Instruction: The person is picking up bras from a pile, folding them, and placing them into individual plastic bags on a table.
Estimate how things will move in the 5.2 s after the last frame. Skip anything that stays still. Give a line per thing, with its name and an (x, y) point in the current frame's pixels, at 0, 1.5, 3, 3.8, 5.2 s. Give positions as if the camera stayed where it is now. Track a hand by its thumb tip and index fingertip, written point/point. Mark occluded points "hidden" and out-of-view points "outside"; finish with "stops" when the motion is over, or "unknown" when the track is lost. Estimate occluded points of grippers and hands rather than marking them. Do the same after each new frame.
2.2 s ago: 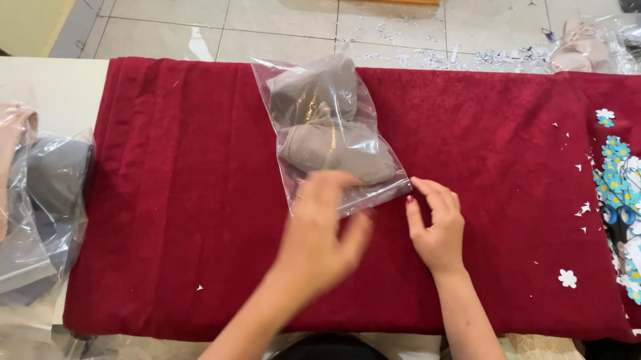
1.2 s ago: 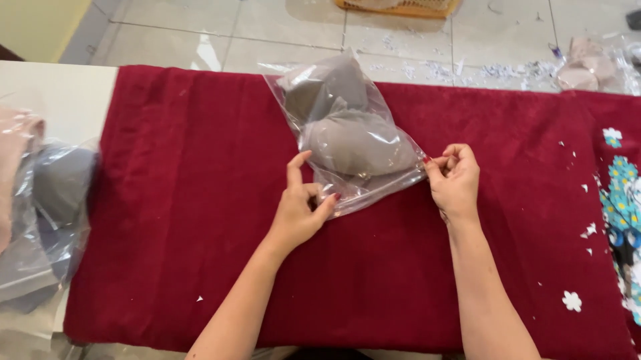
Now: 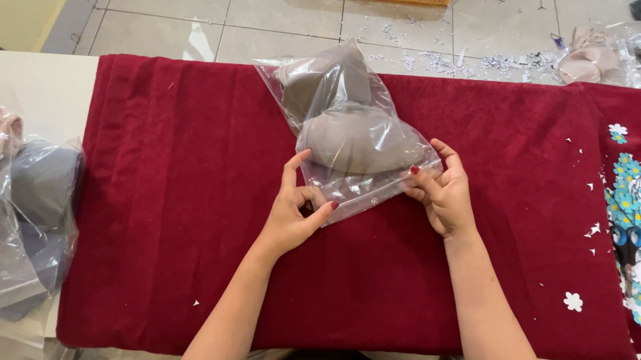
left hand: (333, 209)/(308, 154) (337, 209)/(313, 155) (335, 208)/(317, 157) (339, 207)/(316, 153) (341, 206)/(324, 154)
right hand: (414, 169)/(434, 144) (399, 173)/(408, 164) (397, 178)/(400, 165) (389, 184)/(392, 171) (389, 185)/(393, 165)

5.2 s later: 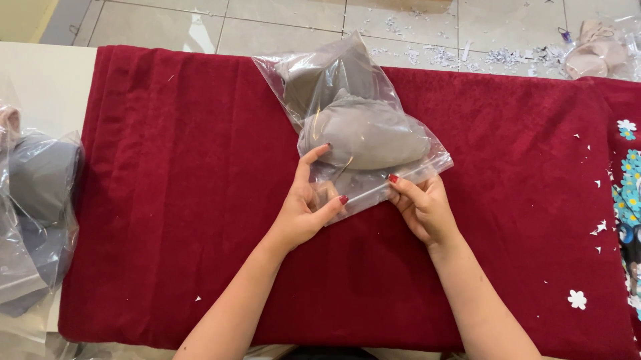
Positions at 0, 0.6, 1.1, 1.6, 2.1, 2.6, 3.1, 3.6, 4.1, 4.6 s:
clear bag containing a gray bra: (351, 120) (351, 123) (353, 124) (354, 127) (341, 190) (338, 200) (339, 196) (340, 196) (340, 193) (339, 191)
left hand: (344, 201)/(327, 148) (343, 205)/(328, 160) (347, 209)/(332, 162) (349, 210)/(333, 160) (318, 268)/(321, 211) (361, 146)/(363, 106) (358, 144)/(358, 110) (356, 145)/(357, 115) (353, 152)/(353, 126) (328, 147)/(329, 123)
right hand: (392, 181)/(396, 161) (375, 189)/(372, 197) (375, 194)/(369, 208) (367, 200)/(365, 216) (368, 282)/(371, 301) (321, 249)/(336, 196) (305, 251)/(319, 198) stops

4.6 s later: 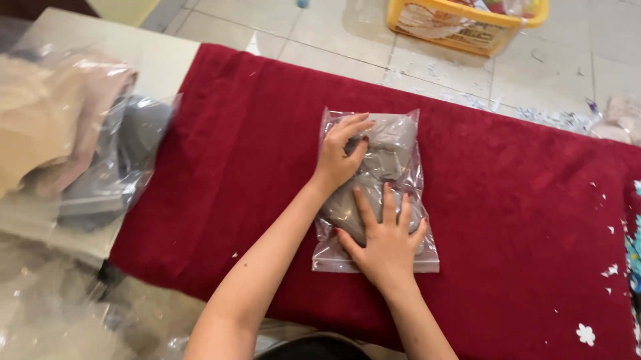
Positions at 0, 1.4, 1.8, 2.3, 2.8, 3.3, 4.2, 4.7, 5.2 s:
clear bag containing a gray bra: (373, 188) (91, 135) (118, 119) (129, 124) (145, 145) stops
empty clear zip bag: hidden hidden hidden hidden hidden (74, 357) (148, 358) (386, 235) (387, 264)
left hand: (370, 148)/(375, 128) (12, 152)/(13, 123) (146, 157)/(105, 107) (159, 174)/(139, 138) (21, 314)/(9, 297) (113, 322)/(55, 330) outside (294, 269)/(307, 232) (336, 249)/(336, 207)
right hand: (338, 235)/(355, 192) (308, 237)/(321, 211) (306, 236)/(313, 205) (309, 238)/(311, 211) (311, 232)/(311, 208) (311, 231)/(311, 208) (308, 251)/(307, 222) (472, 282)/(399, 228) (434, 222)/(462, 193)

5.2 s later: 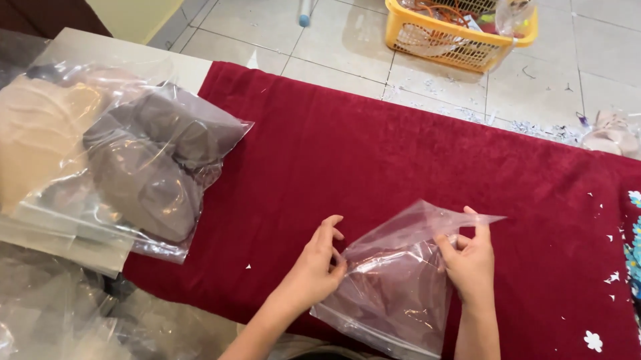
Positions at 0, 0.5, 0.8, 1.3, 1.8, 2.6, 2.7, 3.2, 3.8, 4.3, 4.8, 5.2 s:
empty clear zip bag: (396, 278) (396, 280) (388, 234) (390, 191) (388, 193) (385, 194) (384, 199) (382, 201) (377, 199) (372, 206) stops
left hand: (346, 263)/(345, 222) (421, 263)/(444, 249) (401, 215)/(401, 176) (394, 169)/(382, 136) (395, 172)/(386, 137) (393, 178)/(394, 148) (387, 182)/(403, 160) (398, 197)/(400, 161) (397, 201)/(401, 165) (403, 200)/(404, 166) (398, 197)/(399, 163) (399, 198)/(397, 163)
right hand: (439, 235)/(465, 207) (426, 224)/(435, 204) (423, 237)/(450, 205) (369, 274)/(369, 250) (367, 280)/(364, 267) (385, 269)/(394, 240) (398, 258)/(411, 228) (386, 243)/(409, 211) (387, 271)/(409, 240) (422, 334)/(438, 301) outside outside

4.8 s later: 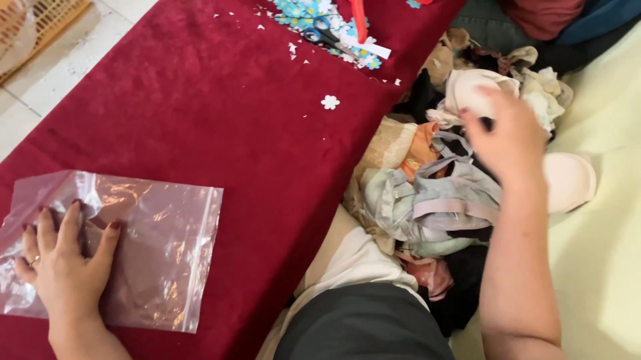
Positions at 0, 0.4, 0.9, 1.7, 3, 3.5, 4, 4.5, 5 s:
beige padded bra: (564, 182) (547, 179) (562, 159) outside (159, 241) (130, 228) (157, 205) (237, 157) (267, 131)
left hand: (116, 228)/(78, 206) (118, 228)/(77, 207) (116, 228)/(78, 207) (91, 238)/(65, 220) (111, 245)/(97, 239) (56, 245)/(49, 227) (79, 241)/(70, 235) (83, 239)/(61, 225) (83, 240)/(62, 226)
right hand: (464, 115)/(464, 94) (540, 150)/(596, 149) (565, 139)/(596, 123) outside (169, 190)/(175, 177) (162, 153)/(144, 159) (212, 195)/(195, 203) (285, 170)/(258, 130) (293, 97)/(285, 78)

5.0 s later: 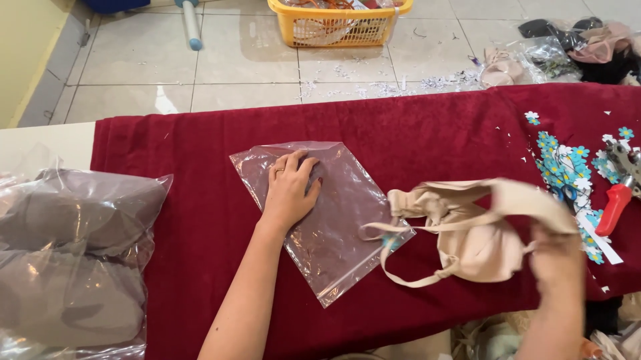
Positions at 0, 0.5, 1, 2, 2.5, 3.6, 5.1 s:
empty clear zip bag: (320, 217) (320, 217) (320, 217) (310, 198) (299, 195) (322, 189) (307, 179)
beige padded bra: (481, 228) (538, 204) (423, 220) (444, 204) stops
left hand: (317, 182)/(316, 164) (317, 182)/(316, 164) (314, 182)/(310, 159) (299, 174)/(290, 151) (298, 180)/(294, 156) (340, 235)/(332, 201) (313, 179)/(312, 178)
right hand: (526, 227)/(531, 210) (563, 191)/(585, 180) (383, 244)/(406, 188) (409, 173)/(446, 137) (307, 180)/(306, 161) (339, 171)/(342, 166) (327, 191)/(324, 186)

